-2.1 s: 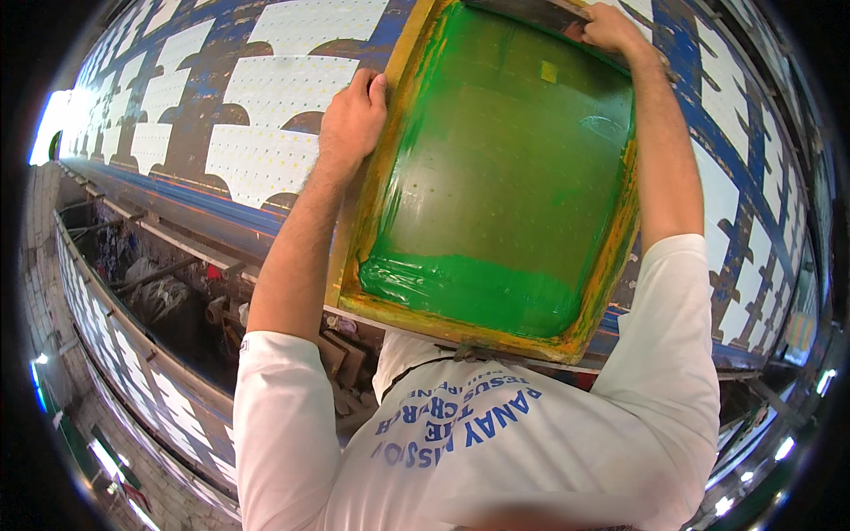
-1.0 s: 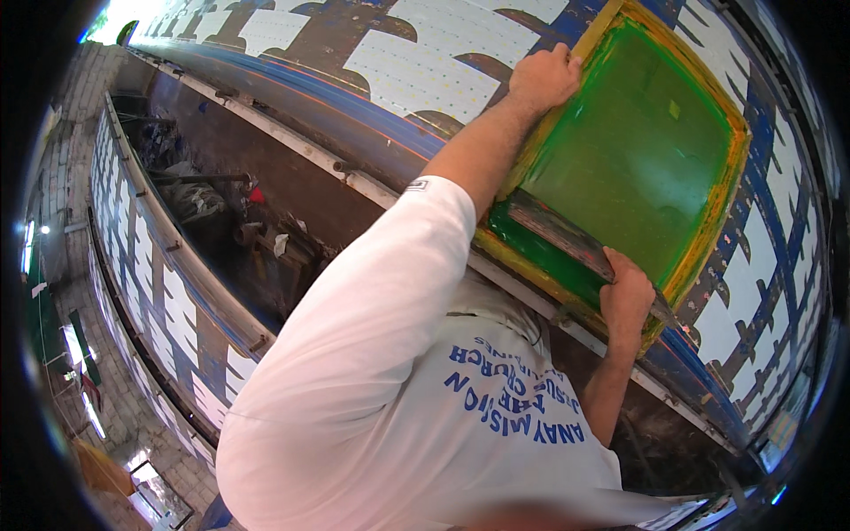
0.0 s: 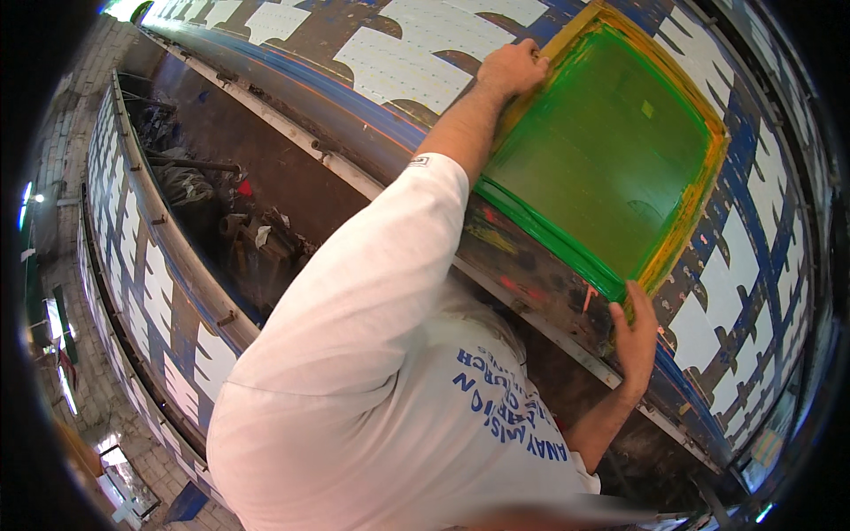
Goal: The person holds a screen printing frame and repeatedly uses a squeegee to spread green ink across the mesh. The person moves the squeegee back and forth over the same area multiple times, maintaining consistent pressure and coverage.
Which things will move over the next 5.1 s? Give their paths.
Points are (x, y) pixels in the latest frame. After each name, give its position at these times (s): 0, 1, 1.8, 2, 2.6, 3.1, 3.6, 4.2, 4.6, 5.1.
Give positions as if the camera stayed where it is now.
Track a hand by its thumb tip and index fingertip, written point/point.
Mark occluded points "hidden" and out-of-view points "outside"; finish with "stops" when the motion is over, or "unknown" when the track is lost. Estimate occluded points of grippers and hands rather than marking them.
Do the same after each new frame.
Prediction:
yellow wooden screen printing frame with green mesh: (604, 157) (602, 167) (628, 176) (675, 224) (713, 296) (708, 305) (709, 306) (698, 302) (674, 270) (683, 282)
paint-stained wooden squeegee: (534, 272) (534, 272) (534, 272) (534, 272) (534, 272) (534, 272) (534, 272) (534, 272) (534, 272) (615, 355)
left hand: (546, 62)/(531, 52) (536, 58)/(519, 49) (526, 43)/(513, 36) (604, 83)/(584, 68) (680, 203)/(671, 178) (682, 209)/(672, 185) (702, 197)/(691, 169) (683, 199)/(674, 171) (679, 200)/(664, 169) (690, 208)/(670, 183)
right hand: (612, 308)/(630, 283) (634, 295)/(643, 283) (652, 304)/(661, 301) (684, 337)/(690, 330) (694, 382)/(698, 378) (696, 383)/(701, 376) (706, 376)/(714, 369) (698, 375)/(703, 366) (691, 387)/(702, 376) (645, 396)/(650, 381)

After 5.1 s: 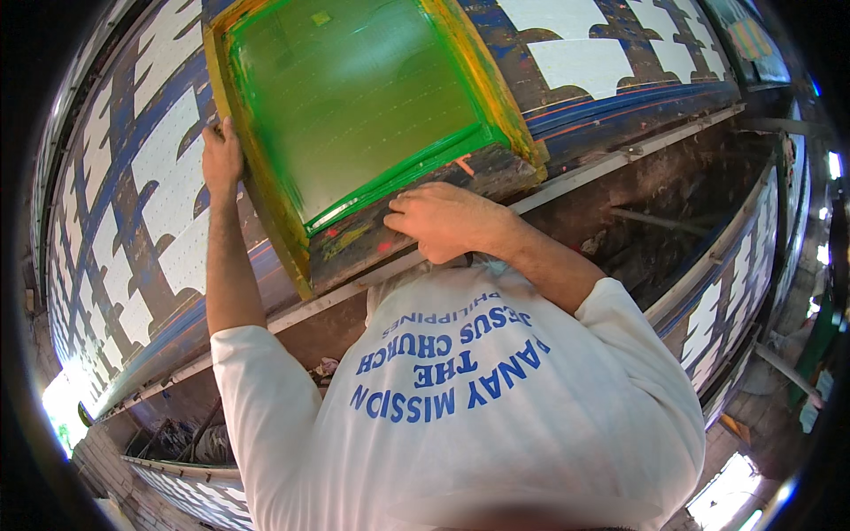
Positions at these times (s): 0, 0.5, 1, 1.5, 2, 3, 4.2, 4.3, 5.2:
yellow wooden screen printing frame with green mesh: (359, 100) (355, 97) (355, 101) (351, 103) (345, 96) (350, 92) (363, 82) (360, 81) (400, 50)
paint-stained wooden squeegee: (425, 212) (418, 201) (424, 190) (376, 83) outside (439, 182) (398, 249) stops
left hand: (228, 118)/(217, 129) (232, 113)/(224, 125) (231, 114)/(227, 116) (229, 122)/(230, 123) (224, 133)/(226, 137) (230, 120)/(231, 127) (220, 140)/(206, 143) (219, 143)/(205, 145) (225, 108)/(215, 112)
right hand: (426, 238)/(406, 224) (424, 203)/(414, 196) (439, 194)/(408, 177) (377, 78)/(364, 73) outside (428, 181)/(408, 169) (490, 120)/(497, 98) (485, 125)/(493, 103) (542, 92)/(541, 73)

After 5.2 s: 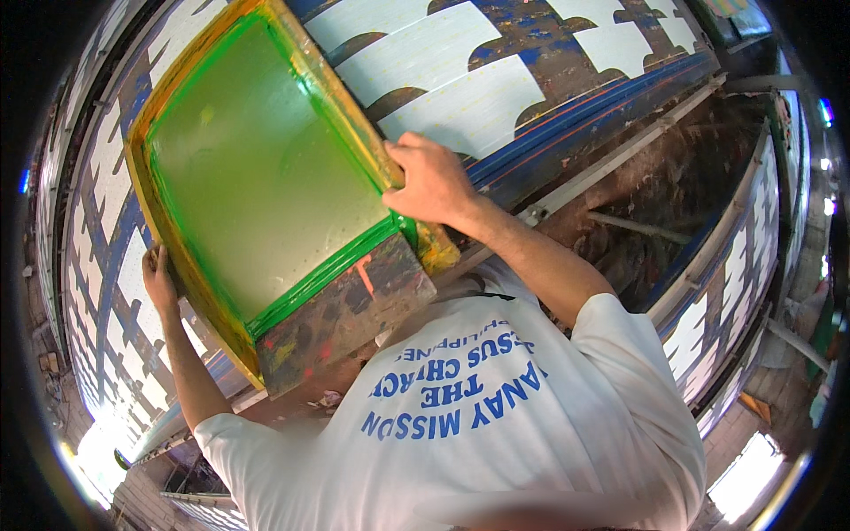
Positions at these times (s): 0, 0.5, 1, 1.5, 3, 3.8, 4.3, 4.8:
yellow wooden screen printing frame with green mesh: (263, 173) (412, 80) (423, 73) (416, 88) (422, 91) (427, 96) (424, 91) (415, 88)
paint-stained wooden squeegee: (345, 313) (345, 313) (345, 313) (478, 216) (360, 3) (382, 34) (493, 182) (504, 200)
left hand: (163, 249)/(159, 247) (253, 144)/(233, 152) (272, 136)/(250, 140) (290, 123)/(267, 129) (278, 127)/(280, 132) (277, 126)/(276, 131) (280, 116)/(275, 122) (287, 121)/(266, 128)
right hand: (395, 187)/(395, 158) (548, 103)/(540, 75) (556, 98)/(554, 71) (539, 221)/(518, 200) outside (409, 17)/(398, 19) (517, 172)/(493, 164) (532, 210)/(504, 190)

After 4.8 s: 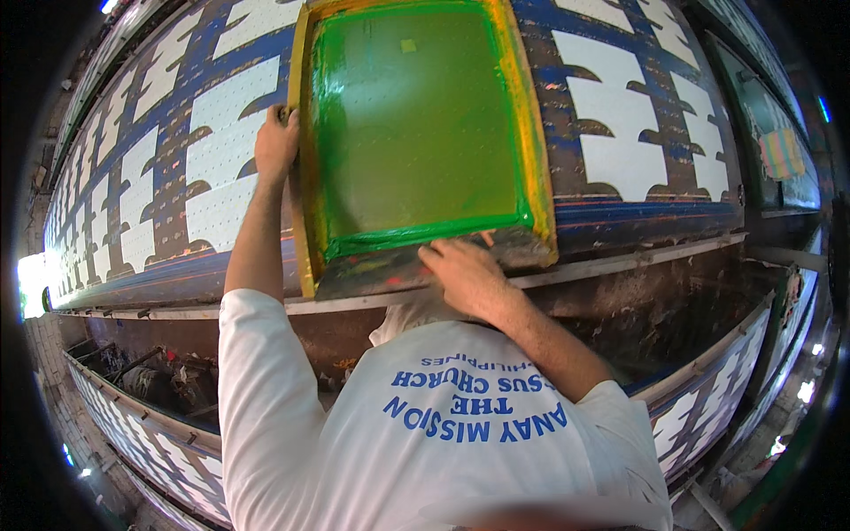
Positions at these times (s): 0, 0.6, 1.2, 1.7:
yellow wooden screen printing frame with green mesh: (414, 130) (419, 123) (421, 113) (574, 111)
left hand: (296, 111)/(281, 108) (286, 117)/(275, 118) (275, 118)/(264, 119) (441, 72)/(414, 68)
right hand: (447, 283)/(431, 253) (525, 193)/(537, 174) (534, 191)/(543, 172) (652, 176)/(652, 167)

